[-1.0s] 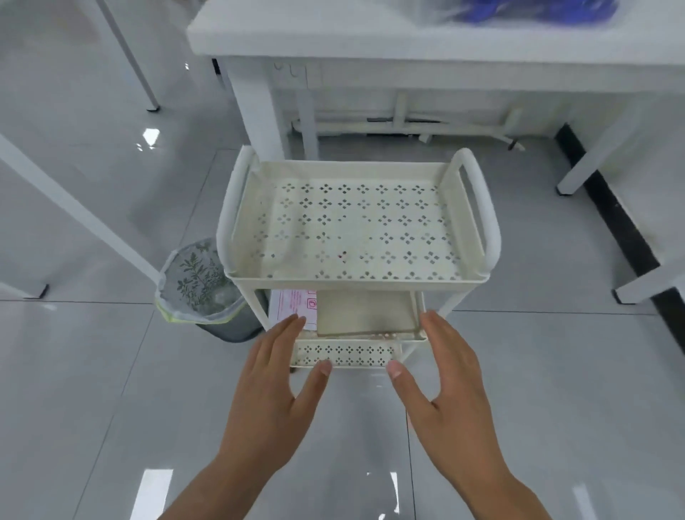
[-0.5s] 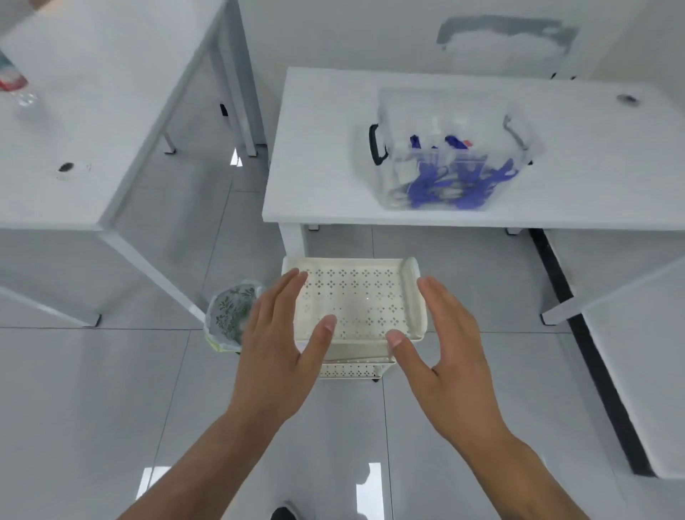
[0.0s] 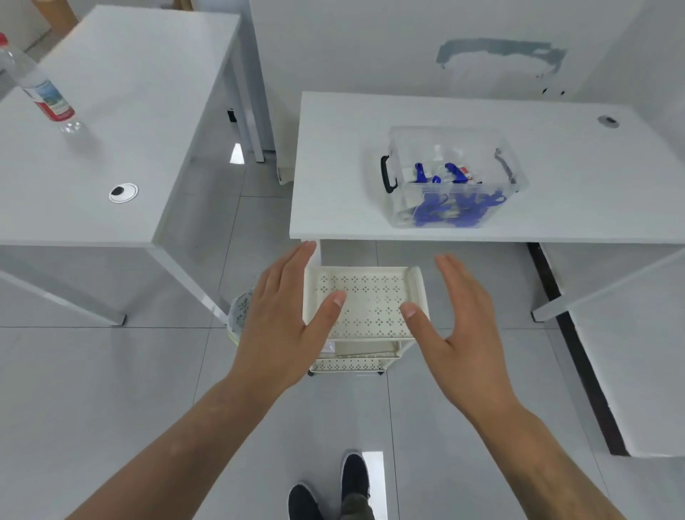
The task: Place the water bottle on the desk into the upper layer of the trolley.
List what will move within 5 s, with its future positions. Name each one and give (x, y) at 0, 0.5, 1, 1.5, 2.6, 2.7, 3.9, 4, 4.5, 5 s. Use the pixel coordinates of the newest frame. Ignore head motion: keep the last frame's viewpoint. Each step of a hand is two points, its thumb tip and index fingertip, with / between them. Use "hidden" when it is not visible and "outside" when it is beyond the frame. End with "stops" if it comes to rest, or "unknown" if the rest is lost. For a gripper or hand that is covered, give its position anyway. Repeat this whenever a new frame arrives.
clear plastic water bottle with red cap: (41, 90) (41, 90) (41, 90) (41, 90) (41, 90) (41, 90) (13, 111) (2, 122) (7, 189) (157, 238)
left hand: (336, 291)/(310, 242) (221, 276)/(202, 231) outside outside outside outside outside outside outside (141, 233)/(135, 211)
right hand: (410, 308)/(437, 255) (316, 298)/(345, 248) (6, 285)/(82, 237) outside (1, 106)/(28, 95) (21, 103)/(46, 96) (58, 127)/(60, 135) (49, 139)/(53, 147) (76, 213)/(71, 218) (218, 251)/(209, 255)

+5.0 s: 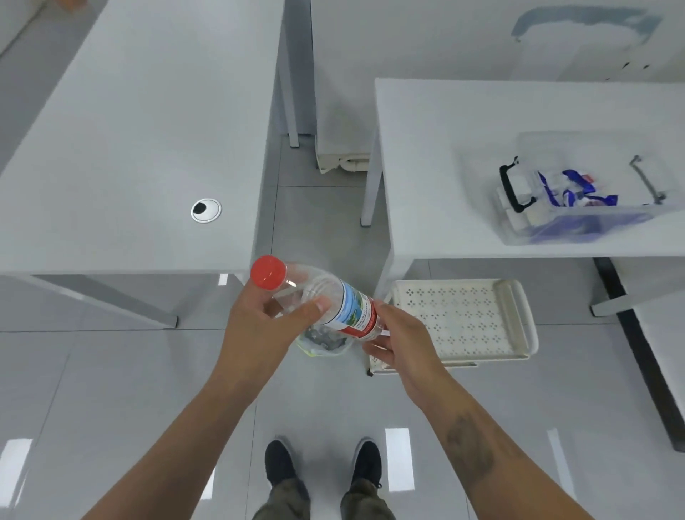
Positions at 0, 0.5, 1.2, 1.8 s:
clear plastic water bottle with red cap: (321, 299) (408, 322) (440, 291) (444, 288)
left hand: (321, 303)/(313, 277) (422, 329)/(402, 296) (456, 297)/(446, 271) (456, 295)/(440, 263)
right hand: (375, 303)/(361, 307) (441, 330)/(430, 330) (438, 296)/(430, 299) (456, 292)/(445, 299)

